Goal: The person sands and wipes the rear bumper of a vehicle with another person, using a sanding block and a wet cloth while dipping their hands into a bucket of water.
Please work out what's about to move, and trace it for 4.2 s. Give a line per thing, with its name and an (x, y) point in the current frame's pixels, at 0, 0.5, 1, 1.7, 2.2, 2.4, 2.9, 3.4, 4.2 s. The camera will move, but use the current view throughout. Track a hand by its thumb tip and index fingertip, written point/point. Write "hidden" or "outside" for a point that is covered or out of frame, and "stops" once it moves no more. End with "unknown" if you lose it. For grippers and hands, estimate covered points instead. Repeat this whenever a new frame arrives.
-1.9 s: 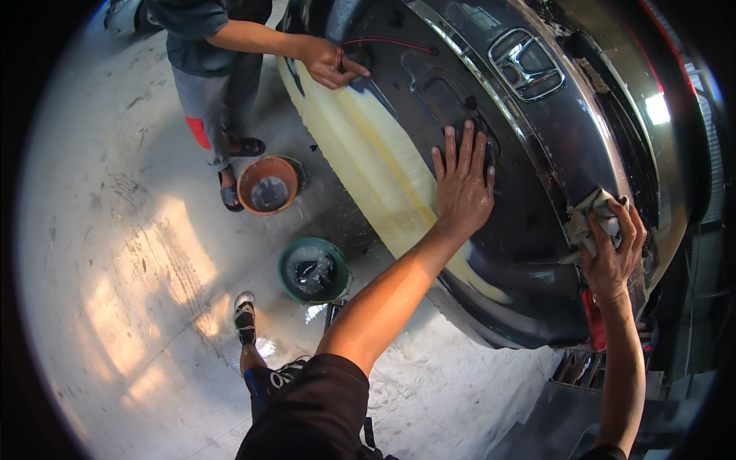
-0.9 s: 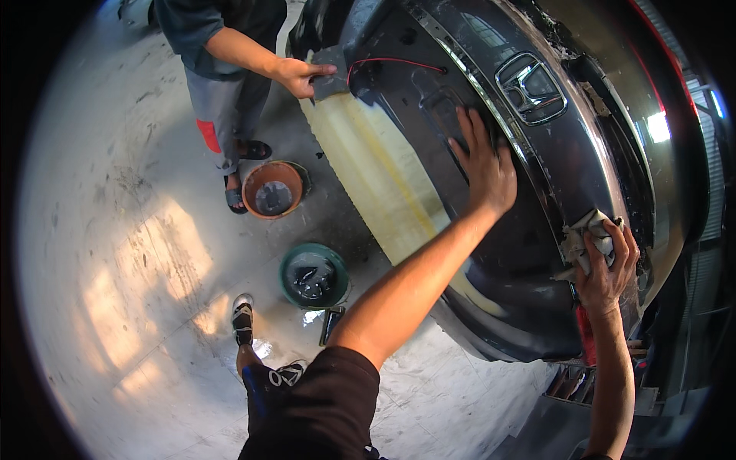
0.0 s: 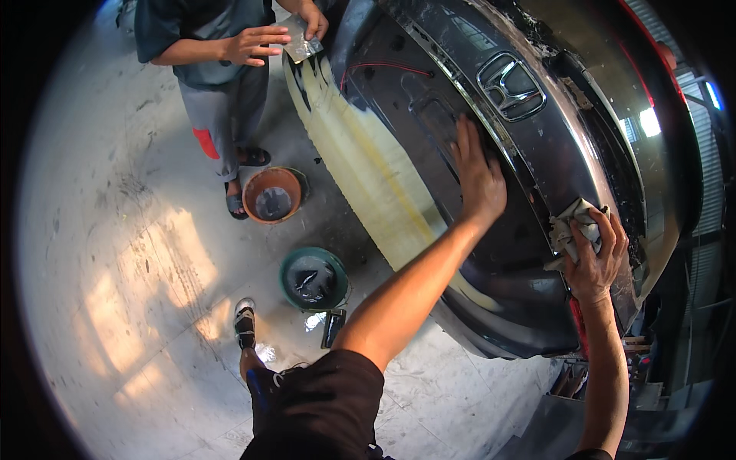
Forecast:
dark sanding block: (477, 143) (483, 168) (488, 158) (478, 157) (461, 157) (465, 171) (436, 125) (418, 128) (440, 125)
left hand: (487, 160)/(468, 119) (496, 181)/(475, 144) (504, 176)/(483, 140) (496, 176)/(478, 138) (477, 165)/(452, 139) (479, 178)/(458, 154) (450, 130)/(431, 107) (423, 148)/(421, 117) (448, 133)/(443, 96)

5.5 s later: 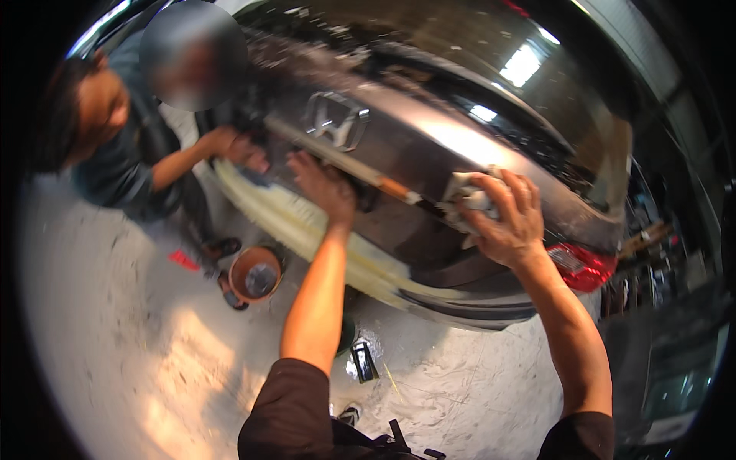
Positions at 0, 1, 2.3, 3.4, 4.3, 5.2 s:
crumpled grey cloth: (473, 200) (477, 200) (474, 203) (330, 335) (329, 333) (451, 260)
dark sanding block: (337, 182) (319, 168) (309, 170) (300, 343) hidden (329, 184)
left hand: (329, 167)/(302, 153) (318, 160)/(293, 154) (311, 161)/(284, 156) (303, 349)/(299, 331) (326, 335)/(318, 325) (344, 182)/(316, 165)
right hand: (475, 224)/(464, 211) (483, 216)/(466, 199) (481, 214)/(468, 195) (329, 335)/(332, 329) (327, 339)/(329, 331) (453, 271)/(437, 260)

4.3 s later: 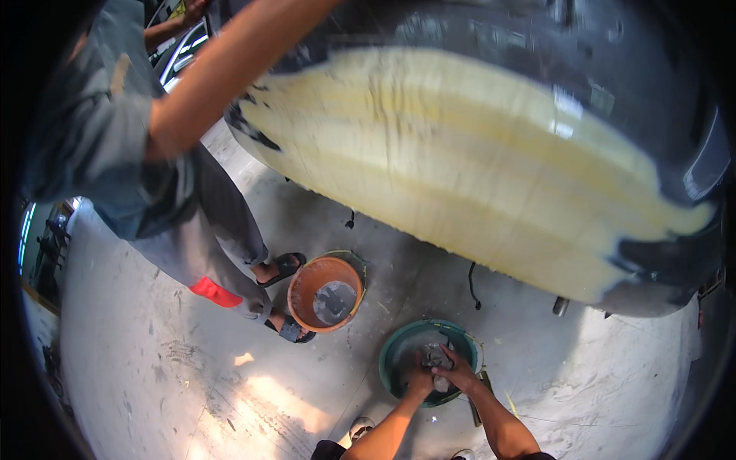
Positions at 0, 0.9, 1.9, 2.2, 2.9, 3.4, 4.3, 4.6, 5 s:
dark sanding block: hidden (462, 23) (441, 3) (414, 10) (449, 3) (552, 33) (411, 38) (578, 95) (637, 124)
left hand: (429, 364)/(417, 350) (487, 19)/(428, 1) (451, 2)/outside (430, 5)/(384, 2) (483, 2)/(420, 18) (560, 22)/(504, 19) (440, 20)/(382, 44) (584, 74)/(519, 74) (643, 103)/(592, 99)

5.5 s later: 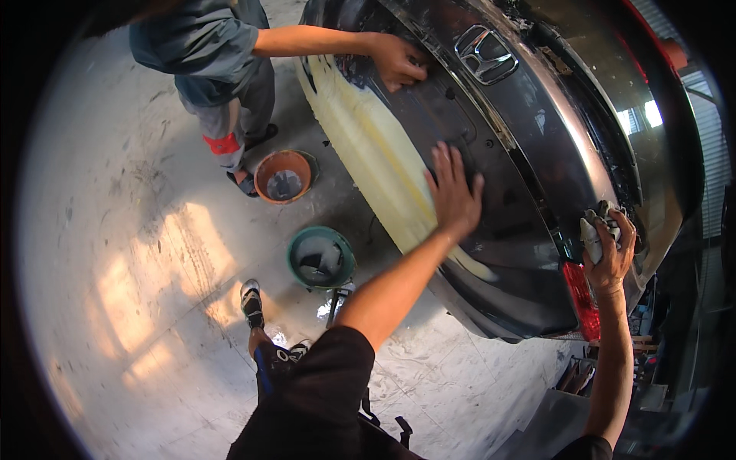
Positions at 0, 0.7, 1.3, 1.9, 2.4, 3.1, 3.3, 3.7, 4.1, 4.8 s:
dark sanding block: (457, 169) (480, 220) (412, 113) (426, 127) (452, 176) (433, 137) (474, 213) (414, 119) (391, 99) (419, 144)
left hand: (476, 170)/(450, 143) (500, 224)/(478, 195) (436, 123)/(405, 106) (439, 127)/(408, 108) (459, 161)/(426, 145) (460, 159)/(427, 141) (490, 205)/(456, 186) (436, 124)/(404, 112) (413, 103)/(382, 90) (431, 147)/(406, 121)

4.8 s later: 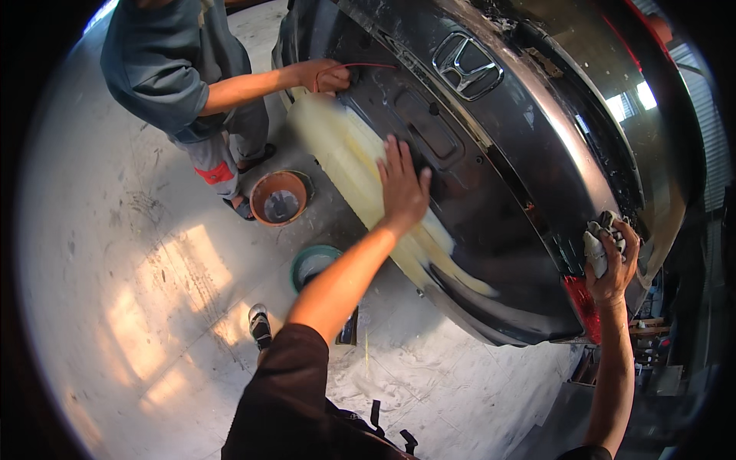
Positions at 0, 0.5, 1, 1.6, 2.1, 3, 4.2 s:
dark sanding block: (409, 161) (364, 110) (384, 132) (382, 130) (387, 127) (372, 105) (391, 130)
left hand: (421, 162)/(393, 138) (381, 116)/(355, 102) (394, 136)/(370, 119) (394, 135)/(369, 116) (398, 132)/(374, 114) (396, 113)/(364, 99) (402, 135)/(373, 112)

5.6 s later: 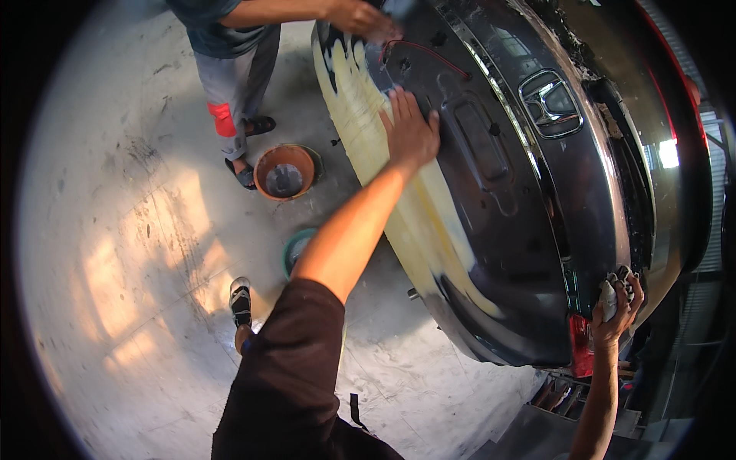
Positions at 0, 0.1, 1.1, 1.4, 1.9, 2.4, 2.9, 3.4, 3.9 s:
crumpled grey cloth: (614, 292) (612, 289) (380, 289) (317, 256) (320, 263) (429, 106) (561, 293) (582, 273) (587, 271)
dark sanding block: (414, 109) (410, 95) (296, 289) (264, 297) (259, 279) (409, 110) (440, 143) (412, 106) (432, 134)
left hand: (432, 115)/(402, 95) (433, 101)/(400, 86) (301, 290)/(305, 282) (266, 307)/(267, 298) (260, 286)/(257, 269) (406, 114)/(394, 88) (454, 134)/(425, 114) (433, 110)/(405, 94) (443, 133)/(419, 112)
right hand: (600, 297)/(617, 279) (600, 296)/(617, 277) (378, 299)/(389, 285) (311, 263)/(320, 255) (324, 262)/(327, 258) (430, 122)/(433, 107) (557, 303)/(557, 296) (590, 282)/(592, 276) (594, 283)/(595, 270)

